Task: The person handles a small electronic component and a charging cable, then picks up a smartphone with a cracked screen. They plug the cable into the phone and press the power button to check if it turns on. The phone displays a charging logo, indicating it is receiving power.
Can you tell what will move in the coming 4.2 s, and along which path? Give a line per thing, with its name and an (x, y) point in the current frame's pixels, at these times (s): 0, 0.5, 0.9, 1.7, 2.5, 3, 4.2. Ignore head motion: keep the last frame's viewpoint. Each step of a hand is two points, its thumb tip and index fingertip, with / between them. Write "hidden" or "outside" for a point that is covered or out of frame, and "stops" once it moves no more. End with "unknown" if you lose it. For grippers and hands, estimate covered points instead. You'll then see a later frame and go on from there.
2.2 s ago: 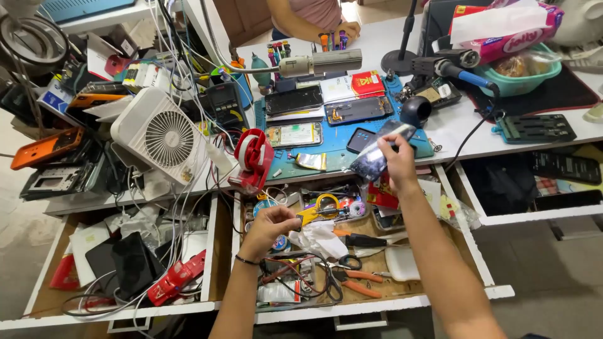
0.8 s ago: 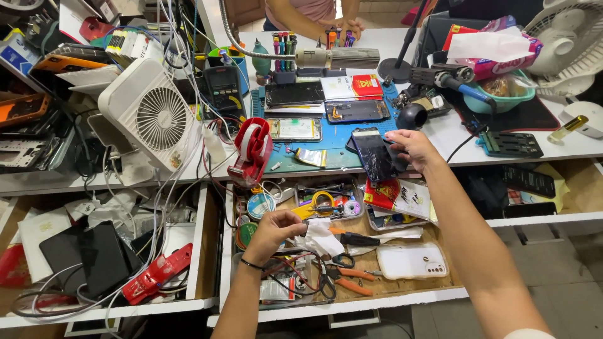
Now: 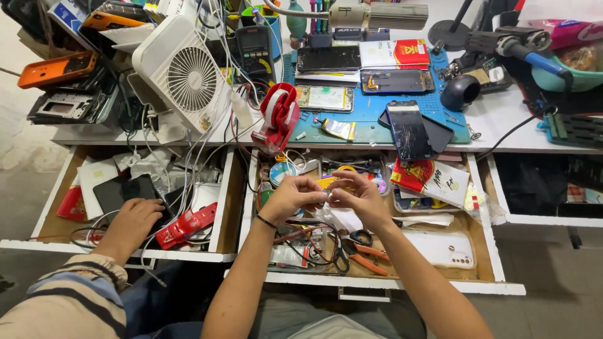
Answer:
small electronic component with flex ribbon: (328, 194) (336, 190) (339, 191) (341, 185) (337, 183) (341, 183) (345, 183)
left hand: (327, 199)/(323, 194) (336, 194)/(333, 188) (338, 195)/(335, 188) (339, 194)/(338, 184) (329, 190)/(329, 178) (335, 189)/(338, 179) (342, 187)/(341, 183)
right hand: (334, 193)/(333, 173) (339, 192)/(339, 175) (340, 192)/(340, 178) (343, 188)/(345, 177) (346, 184)/(348, 174) stops

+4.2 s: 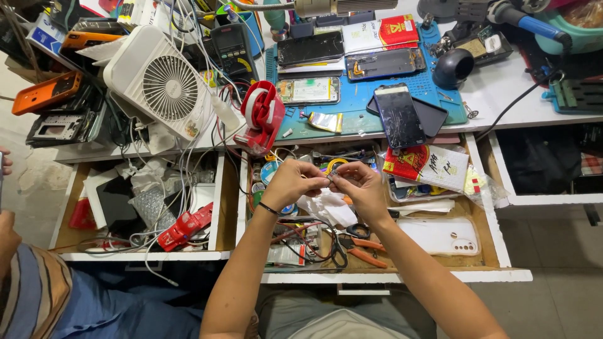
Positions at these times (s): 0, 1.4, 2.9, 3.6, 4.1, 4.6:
small electronic component with flex ribbon: (331, 178) (335, 172) (318, 177) (313, 173) stops
left hand: (327, 183)/(326, 178) (333, 173)/(331, 173) (316, 176)/(314, 177) (313, 172)/(311, 172) stops
right hand: (333, 179)/(337, 169) (337, 175)/(341, 164) (343, 168)/(349, 156) (333, 198)/(334, 171) (337, 210)/(323, 184) (338, 209)/(318, 181)

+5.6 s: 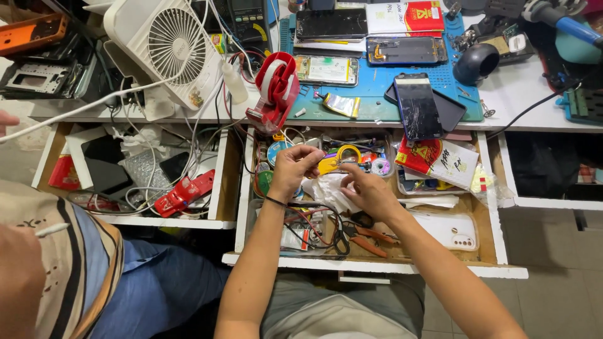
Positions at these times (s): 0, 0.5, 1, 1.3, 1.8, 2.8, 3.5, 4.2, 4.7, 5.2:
small electronic component with flex ribbon: (324, 153) (330, 158) (343, 164) (343, 163) (342, 161) (346, 163) stops
left hand: (323, 153)/(320, 153) (328, 157)/(326, 157) (336, 166)/(334, 165) (337, 166)/(334, 166) (334, 159)/(332, 160) (339, 166)/(337, 165) stops
right hand: (345, 193)/(338, 166) (355, 161)/(369, 136) (352, 166)/(366, 146) (353, 165)/(368, 143) (353, 165)/(367, 144) (353, 165)/(364, 145) (351, 167)/(362, 147) stops

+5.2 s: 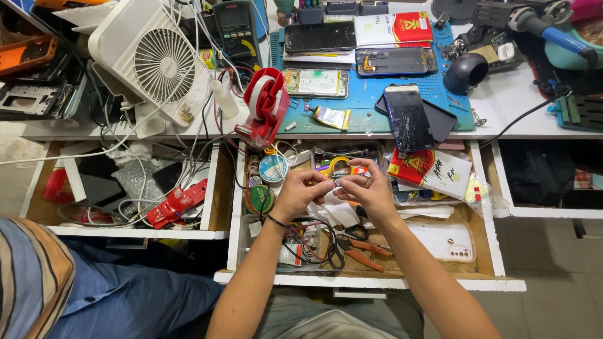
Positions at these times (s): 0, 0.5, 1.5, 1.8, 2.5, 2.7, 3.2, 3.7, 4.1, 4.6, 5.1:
right hand: (340, 184)/(350, 163) (341, 184)/(350, 163) (338, 188)/(346, 165) (337, 190)/(338, 172) (339, 189)/(337, 168) (339, 189)/(337, 167) (338, 190)/(337, 172) (339, 187)/(343, 159) (340, 185)/(341, 163) (341, 188)/(340, 170) (339, 187)/(340, 163)

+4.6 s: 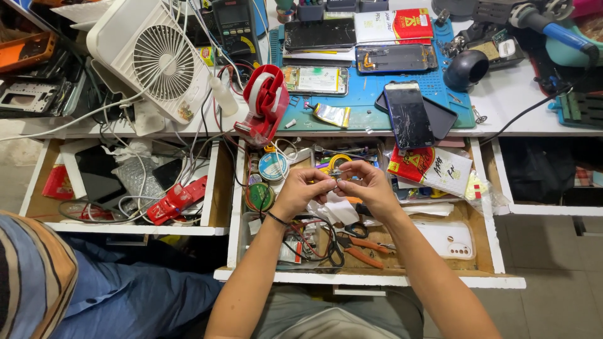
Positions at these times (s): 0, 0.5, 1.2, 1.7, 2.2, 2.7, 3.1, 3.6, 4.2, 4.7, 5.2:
right hand: (340, 184)/(339, 166) (338, 184)/(339, 159) (340, 184)/(343, 155) (339, 188)/(343, 157) (338, 189)/(341, 156) (357, 161)/(357, 149) (355, 144)/(355, 137) (356, 134)/(355, 129) (357, 130)/(351, 125) (355, 128)/(356, 119) (357, 135)/(352, 132)

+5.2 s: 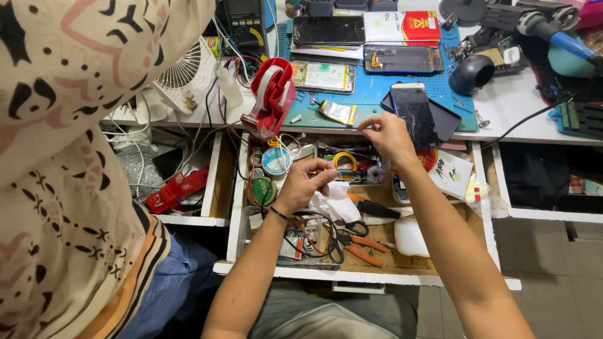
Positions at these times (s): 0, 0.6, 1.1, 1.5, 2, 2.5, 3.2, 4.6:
left hand: (335, 171)/(336, 168) (336, 171)/(336, 168) (335, 171)/(335, 169) (335, 171)/(334, 169) (332, 166)/(332, 164) (331, 162)/(331, 161) (335, 162)/(334, 163) (322, 161)/(322, 153)
right hand: (364, 133)/(359, 129) (360, 129)/(359, 123) (360, 127)/(362, 113) (362, 129)/(372, 112) (368, 140)/(367, 135) (336, 170)/(331, 172) (338, 168)/(333, 175) (339, 173)/(337, 179)

